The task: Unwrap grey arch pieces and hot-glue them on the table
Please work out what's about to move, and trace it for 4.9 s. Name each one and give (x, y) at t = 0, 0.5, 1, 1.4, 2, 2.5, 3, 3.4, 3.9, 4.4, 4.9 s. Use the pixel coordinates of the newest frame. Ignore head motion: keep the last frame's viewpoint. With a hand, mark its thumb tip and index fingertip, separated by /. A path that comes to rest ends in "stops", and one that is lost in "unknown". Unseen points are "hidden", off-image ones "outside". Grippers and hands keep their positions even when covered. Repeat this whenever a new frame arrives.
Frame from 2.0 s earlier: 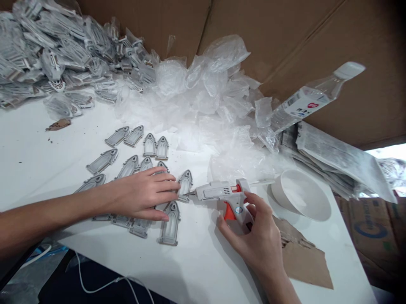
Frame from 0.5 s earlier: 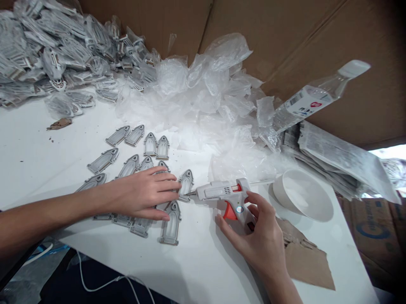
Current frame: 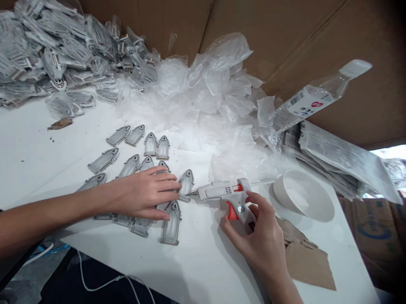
white hot glue gun with red trigger: (230, 197) (229, 197) (230, 196) (232, 197) (231, 197) (258, 191) (269, 177) (228, 174) (223, 176) stops
left hand: (170, 216)/(178, 199) (170, 217)/(178, 199) (170, 217)/(178, 199) (170, 216)/(178, 199) (170, 216)/(177, 199) (153, 199)/(163, 182) (146, 197)/(157, 182) (147, 208)/(162, 187) (150, 214)/(167, 192) (146, 209)/(163, 190) (147, 214)/(165, 186)
right hand: (228, 212)/(244, 192) (228, 212)/(243, 191) (224, 213)/(247, 192) (226, 214)/(249, 191) (227, 213)/(248, 190) (236, 207)/(289, 192) (238, 189)/(284, 198) (212, 185)/(235, 195) (207, 187)/(228, 196) stops

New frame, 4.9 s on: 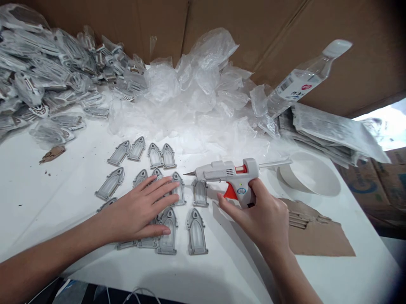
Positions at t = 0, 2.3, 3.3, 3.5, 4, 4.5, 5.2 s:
white hot glue gun with red trigger: (233, 177) (233, 173) (224, 180) (223, 180) (222, 179) (223, 179) (225, 179)
right hand: (222, 191)/(245, 195) (221, 190)/(247, 193) (224, 195)/(242, 202) (220, 194)/(243, 202) (215, 193)/(239, 201) (216, 191)/(238, 201) (216, 191)/(242, 200)

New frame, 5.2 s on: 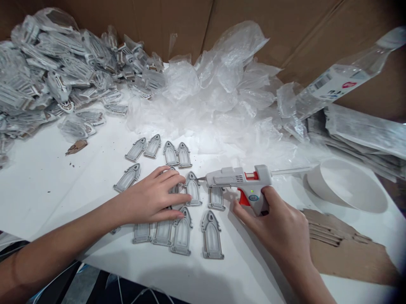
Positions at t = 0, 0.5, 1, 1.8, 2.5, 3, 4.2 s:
white hot glue gun with red trigger: (245, 183) (253, 183) (244, 189) (242, 190) (245, 190) (246, 190) (235, 180)
left hand: (182, 213)/(190, 199) (182, 211)/(188, 197) (182, 210)/(186, 194) (181, 209)/(186, 194) (181, 209)/(185, 195) (181, 209)/(185, 195) (162, 212)/(174, 192)
right hand: (235, 196)/(264, 208) (248, 199)/(276, 211) (248, 206)/(267, 212) (243, 207)/(263, 210) (247, 208)/(268, 211) (248, 208)/(268, 211) (223, 192)/(250, 208)

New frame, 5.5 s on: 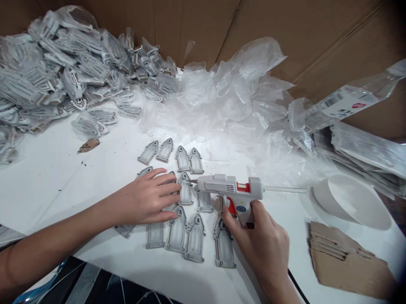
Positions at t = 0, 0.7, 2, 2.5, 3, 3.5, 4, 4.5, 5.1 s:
right hand: (229, 204)/(243, 215) (229, 206)/(242, 218) (229, 214)/(255, 223) (229, 215)/(254, 224) (229, 214)/(254, 223) (233, 214)/(254, 223) (231, 214)/(253, 224) (223, 216)/(254, 223) (220, 219)/(252, 221)

